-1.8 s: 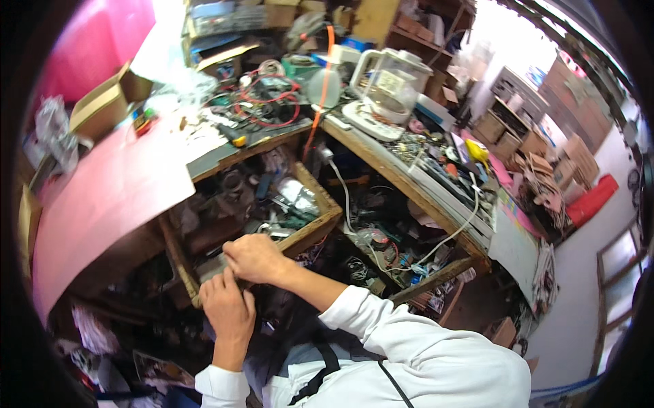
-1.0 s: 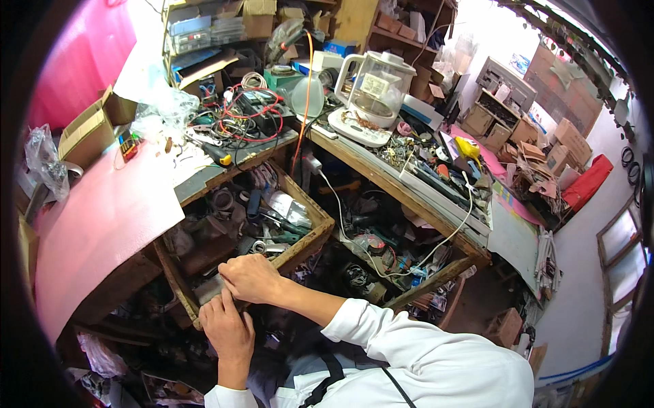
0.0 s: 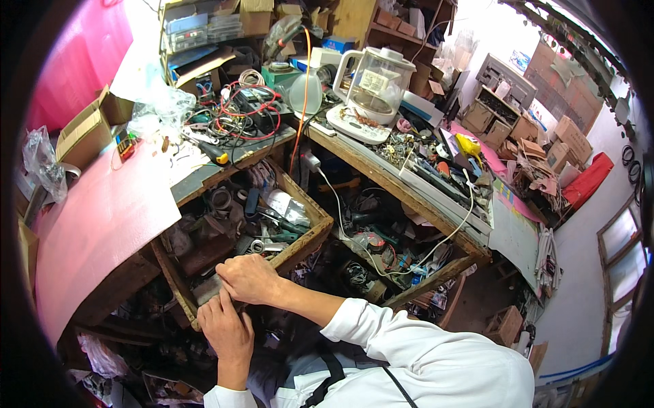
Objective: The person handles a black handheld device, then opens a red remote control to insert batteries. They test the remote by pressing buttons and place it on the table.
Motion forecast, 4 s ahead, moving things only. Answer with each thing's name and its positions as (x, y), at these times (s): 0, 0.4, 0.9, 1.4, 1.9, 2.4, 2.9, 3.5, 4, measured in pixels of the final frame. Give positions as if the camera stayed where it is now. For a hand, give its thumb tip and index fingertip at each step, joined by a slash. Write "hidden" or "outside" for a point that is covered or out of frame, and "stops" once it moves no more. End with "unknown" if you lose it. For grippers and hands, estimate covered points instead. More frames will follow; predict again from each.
left hand: (240, 313)/(223, 288) (242, 312)/(224, 286) (246, 309)/(231, 288) (245, 308)/(230, 287) (248, 309)/(230, 288) (265, 349)/(251, 336) (270, 350)/(274, 358) (277, 354)/(278, 362) (264, 358)/(266, 366)
right hand: (225, 278)/(231, 275) (225, 278)/(232, 273) (228, 275)/(235, 273) (228, 274)/(231, 271) (228, 274)/(233, 272) (218, 276)/(221, 272) (183, 308)/(180, 300) (178, 320)/(176, 307) (179, 319)/(175, 304)

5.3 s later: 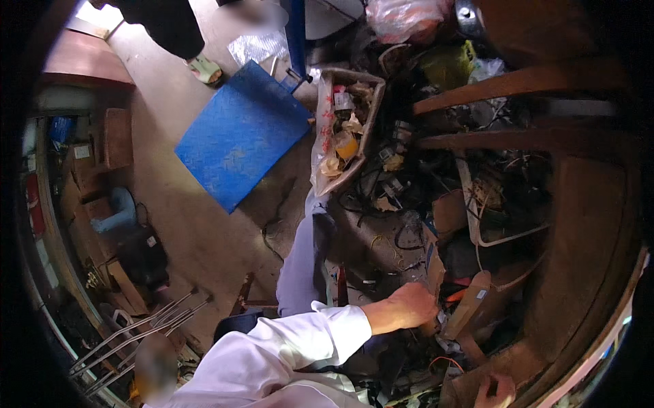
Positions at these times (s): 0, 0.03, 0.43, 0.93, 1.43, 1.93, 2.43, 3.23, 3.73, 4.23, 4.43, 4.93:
red and black portable radio with keypad: (610, 318) (610, 318) (610, 318) (610, 318) (610, 318) (610, 318) (610, 318) (610, 318) (610, 318) (610, 318) (611, 317) (602, 334)
left hand: (419, 313)/(417, 312) (419, 313)/(418, 313) (416, 313)/(413, 312) (417, 314)/(415, 315) (421, 303)/(418, 304) (410, 290)/(407, 285) (417, 348)/(417, 334) (511, 401)/(514, 394) (474, 392)/(472, 385) (472, 400)/(466, 390) (474, 401)/(467, 391) (476, 398)/(473, 386)
right hand: (489, 374)/(494, 371) (488, 376)/(492, 373) (487, 390)/(491, 384) (481, 398)/(487, 389) (476, 396)/(483, 389) (483, 377)/(488, 375) (486, 367)/(488, 365) (505, 376)/(507, 363) unknown

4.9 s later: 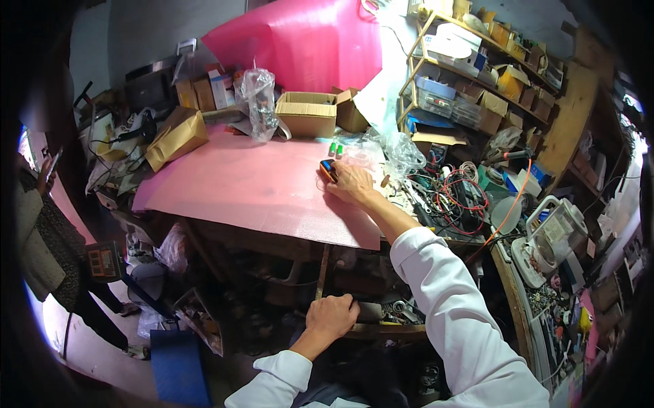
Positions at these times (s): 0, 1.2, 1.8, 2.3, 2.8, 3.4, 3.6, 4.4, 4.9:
red and black portable radio with keypad: (329, 170) (331, 270) (314, 292) (305, 294) (294, 291) (310, 307) (317, 311) (315, 323) (310, 331)
red battery cover: hidden hidden (325, 289) hidden hidden (313, 299) (322, 303) (321, 309) (312, 303)
left hand: (357, 303)/(346, 307) (293, 276)/(276, 252) (291, 288)/(294, 279) (289, 294)/(280, 276) (304, 300)/(290, 275) (317, 319)/(302, 291) (321, 325)/(308, 293) (321, 319)/(319, 322) (310, 317)/(313, 309)
right hand: (329, 181)/(338, 173) (359, 257)/(343, 260) (341, 295)/(337, 274) (335, 308)/(337, 283) (322, 308)/(319, 291) (326, 302)/(322, 290) (319, 310)/(323, 294) (324, 308)/(322, 299) (316, 309)/(319, 288)

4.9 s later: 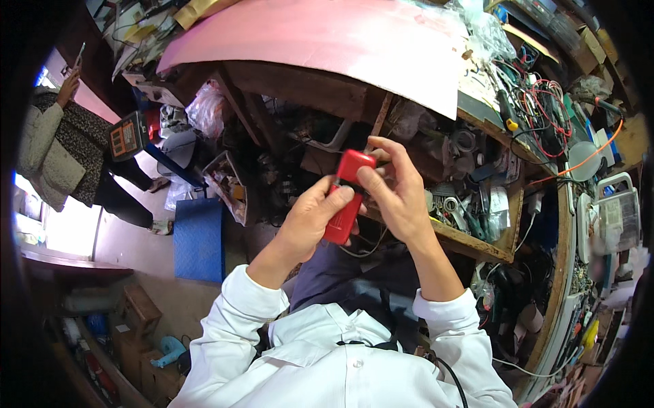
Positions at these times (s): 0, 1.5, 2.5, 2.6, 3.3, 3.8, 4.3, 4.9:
red and black portable radio with keypad: (344, 204) (299, 173) (406, 174) (405, 177) (403, 165) (397, 160) (382, 145) (306, 181)
red battery cover: (356, 168) (445, 48) hidden hidden hidden (439, 63) stops
green cylindrical battery: outside outside outside outside (401, 8) (460, 37) (474, 52) (380, 149)
green cylindrical battery: outside outside outside outside (416, 18) (471, 50) (471, 61) (471, 77)
left hand: (349, 185)/(354, 177) (278, 179)/(307, 162) (409, 189)/(395, 157) (406, 191)/(396, 159) (406, 180)/(391, 147) (408, 181)/(393, 148) (385, 162)/(379, 135) (304, 203)/(305, 152)
right hand: (359, 175)/(369, 150) (442, 52)/(456, 48) (333, 9)/outside (324, 6)/outside (358, 14)/(360, 13) (462, 51)/(460, 44) (468, 65)/(472, 55) (397, 156)/(400, 135)

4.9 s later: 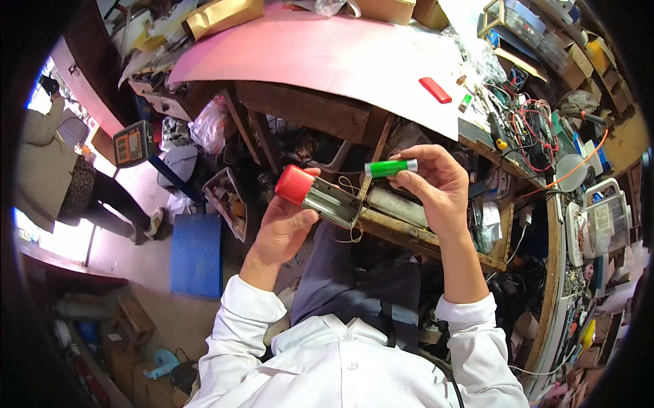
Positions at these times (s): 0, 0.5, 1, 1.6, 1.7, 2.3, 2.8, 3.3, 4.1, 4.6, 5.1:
red and black portable radio with keypad: (318, 197) (293, 212) (269, 242) (280, 242) (281, 244) (277, 238) (276, 225) (277, 228) (282, 228) (330, 199) (314, 202)
green cylindrical battery: (390, 167) (357, 181) (322, 215) (300, 232) (299, 234) (297, 235) (287, 225) (289, 219) (296, 227) hidden hidden
green cylindrical battery: (465, 102) (465, 102) (465, 102) (465, 102) (465, 102) (465, 102) (397, 155) (296, 233) (299, 239) hidden hidden
left hand: (316, 216)/(316, 170) (314, 240)/(285, 191) (292, 259)/(264, 217) (287, 263)/(272, 219) (290, 267)/(276, 220) (271, 255)/(273, 216) (261, 238)/(268, 204) (282, 250)/(273, 204) (289, 250)/(276, 209) (309, 204)/(310, 194) (305, 210)/(305, 196)
right hand: (400, 175)/(403, 156) (369, 191)/(377, 183) (338, 225)/(342, 213) (319, 253)/(324, 238) (319, 255)/(324, 241) (384, 166)/(386, 154) (474, 94)/(476, 87) (317, 242)/(309, 225) (314, 258)/(316, 225) (336, 229)/(329, 197) (341, 224)/(334, 196)

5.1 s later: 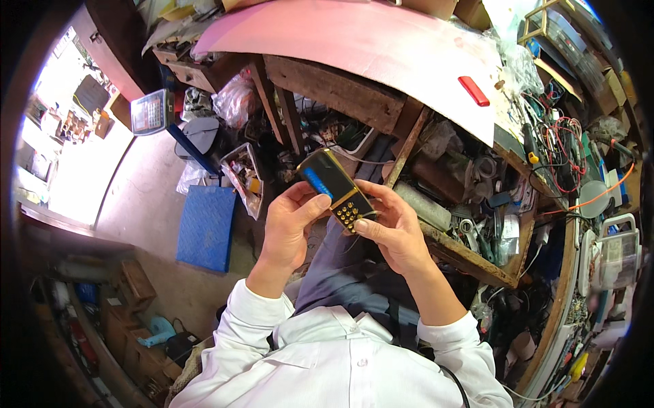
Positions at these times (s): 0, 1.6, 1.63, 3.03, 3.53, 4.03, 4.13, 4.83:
red and black portable radio with keypad: (336, 191) (322, 203) (322, 203) (437, 175) (440, 180) stops
left hand: (326, 199)/(327, 183) (316, 226)/(303, 184) (317, 227)/(304, 185) (437, 178)/(431, 149) (440, 189)/(432, 160) (433, 195)/(434, 164) stops
right hand: (362, 218)/(357, 186) (360, 210)/(354, 186) (361, 208)/(353, 187) (459, 199)/(467, 175) (459, 203)/(471, 181) (454, 206)/(472, 184) (453, 206)/(471, 184) (458, 204)/(476, 185)

